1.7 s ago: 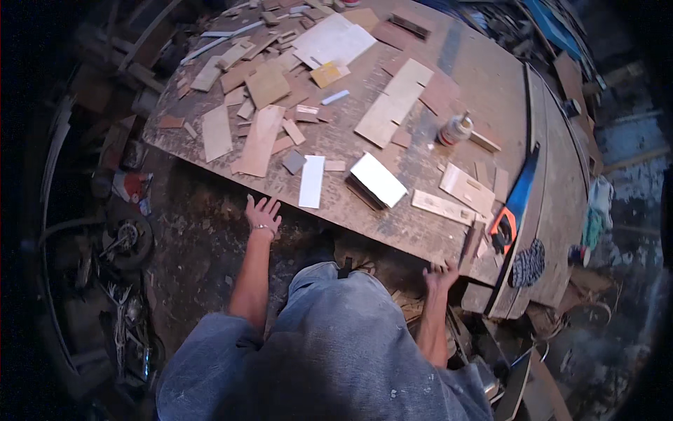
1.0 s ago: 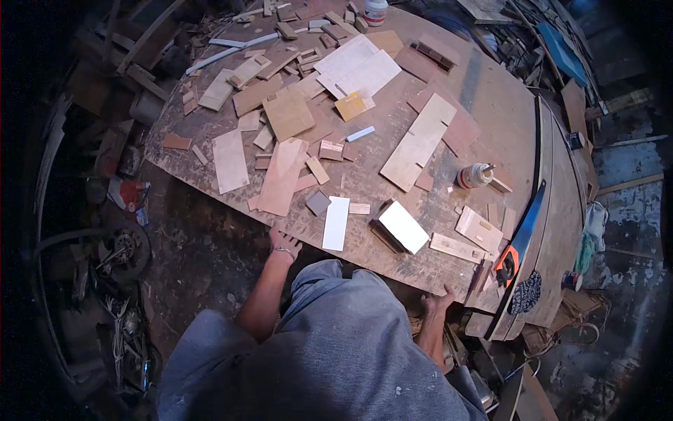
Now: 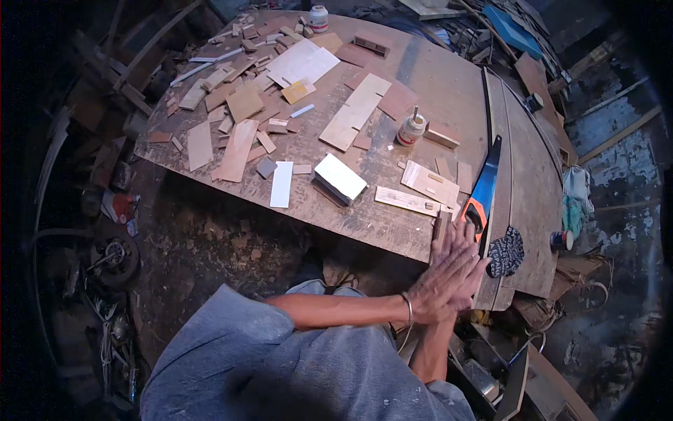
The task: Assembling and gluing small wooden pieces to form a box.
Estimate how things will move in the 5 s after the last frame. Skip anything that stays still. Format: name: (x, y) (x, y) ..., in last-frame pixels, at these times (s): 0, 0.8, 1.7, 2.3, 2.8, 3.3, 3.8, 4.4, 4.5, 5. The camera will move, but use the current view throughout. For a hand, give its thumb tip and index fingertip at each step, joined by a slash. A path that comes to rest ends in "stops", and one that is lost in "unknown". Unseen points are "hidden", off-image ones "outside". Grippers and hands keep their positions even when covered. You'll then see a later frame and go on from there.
left hand: (472, 283)/(479, 246) (401, 134)/(449, 154) (395, 202)/(422, 149) (420, 179)/(497, 215) (299, 212)/(319, 260) (346, 327)/(380, 351) (154, 311)/(172, 325) (131, 342)/(154, 335) (131, 314)/(156, 307) (249, 185)/(254, 201)
right hand: (482, 265)/(468, 231) (394, 266)/(398, 218) (395, 194)/(433, 195) (433, 186)/(448, 182) (413, 243)/(417, 236) (427, 243)/(429, 236) (363, 250)/(366, 242) (369, 293)/(376, 281) (362, 291)/(368, 280) (394, 234)/(398, 232)

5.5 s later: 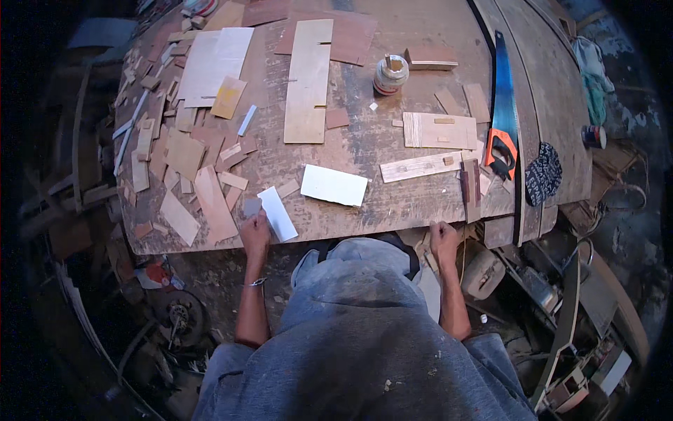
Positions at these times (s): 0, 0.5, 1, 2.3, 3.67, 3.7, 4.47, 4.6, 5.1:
small wooden box with white side and window opening: (333, 186) (333, 186) (333, 186) (343, 164) (367, 146) stops
left hand: (263, 212)/(262, 226) (269, 189)/(269, 192) (295, 169)/(299, 180) (312, 165)/(311, 163) (358, 128)/(355, 130) (360, 129)/(357, 131) (365, 148)/(364, 140) (365, 146)/(364, 141) (356, 147)/(351, 145)
right hand: (432, 224)/(435, 233) (408, 225)/(407, 228) (383, 195)/(379, 199) (384, 181)/(386, 174) (400, 181)/(401, 180) (400, 181)/(401, 179) (408, 192)/(405, 192) stops

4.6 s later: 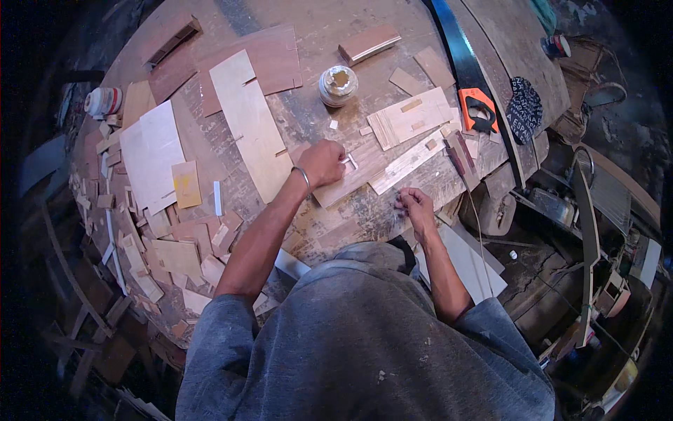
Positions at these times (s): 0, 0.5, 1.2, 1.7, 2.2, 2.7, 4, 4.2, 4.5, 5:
small wooden box with white side and window opening: (349, 172) (347, 174) (349, 183) (353, 186) (334, 188) (338, 182) (341, 177) stops
left hand: (343, 168)/(338, 162) (335, 175)/(328, 173) (335, 186)/(329, 188) (329, 149)/(324, 142) (314, 169)/(312, 165) (310, 193)/(307, 185) (320, 238)/(311, 230) (308, 243)/(302, 235) (364, 272)/(372, 275) (326, 311)/(328, 277)
right hand: (403, 192)/(399, 191) (403, 193)/(400, 192) (378, 200)/(379, 194) (372, 206)/(373, 206) (369, 205)/(369, 201) (376, 161)/(374, 157) (444, 285)/(446, 288) (450, 290)/(451, 295) (404, 320)/(404, 314) (382, 349)/(362, 323)

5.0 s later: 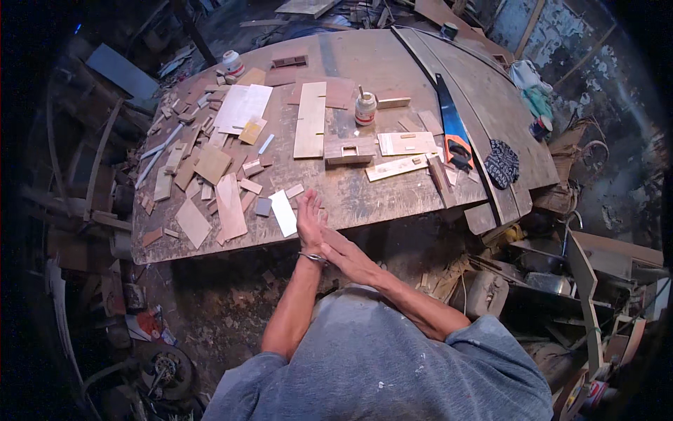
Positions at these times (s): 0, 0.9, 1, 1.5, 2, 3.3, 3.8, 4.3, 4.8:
grooved plywood panel with two small tabs: (407, 143) (407, 143) (407, 143) (398, 148) (408, 124) (366, 223) (275, 243) (259, 224) (290, 194)
thin reddish wood strip: (317, 199) (317, 199) (317, 199) (317, 199) (317, 199) (317, 199) (317, 199) (311, 206) (287, 167)
left hand: (297, 199)/(312, 191) (286, 240)/(291, 250) (294, 229)/(298, 239) (373, 205)/(371, 211) (413, 165)/(411, 169) (376, 246)/(377, 241) (288, 255)/(288, 255) (264, 242)/(263, 237) (286, 218)/(285, 217)
right hand: (325, 247)/(319, 230) (440, 217)/(442, 222) (438, 194)/(439, 195) (407, 143)/(405, 140) (425, 122)/(424, 119) (374, 214)/(376, 209) (332, 212)/(333, 203) (316, 205)/(316, 202) (305, 158)/(304, 172)

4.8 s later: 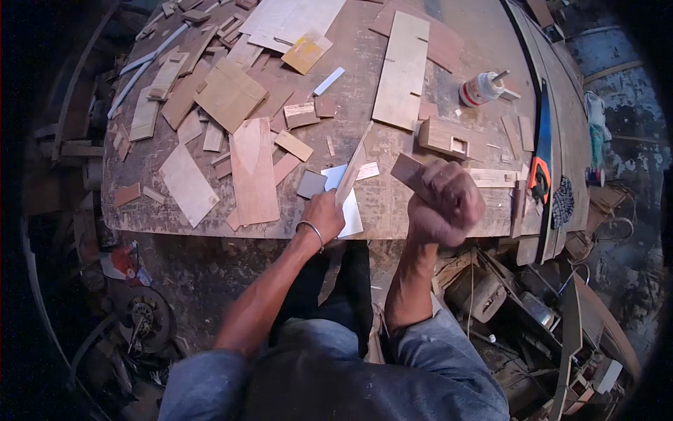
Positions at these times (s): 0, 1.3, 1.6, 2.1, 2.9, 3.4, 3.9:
grooved plywood panel with two small tabs: (353, 168) (337, 185) (257, 204) (243, 177) stops
thin reddish wood strip: (412, 174) (381, 164) (387, 163) stops
tiny wooden stick: (330, 145) (330, 145) (333, 137) (385, 162) (482, 152) (467, 143) (466, 142)
left hand: (341, 205)/(338, 200) (316, 222)/(312, 208) (262, 240)/(259, 231) (272, 191)/(265, 181) (447, 165)/(443, 161) (442, 141)/(442, 132) (443, 141)/(442, 133)
right hand: (461, 185)/(441, 197) (386, 153)/(386, 155) (337, 148)/(346, 146) (391, 172)/(386, 173) (479, 157)/(477, 150) (466, 145)/(465, 137) (466, 143)/(463, 136)

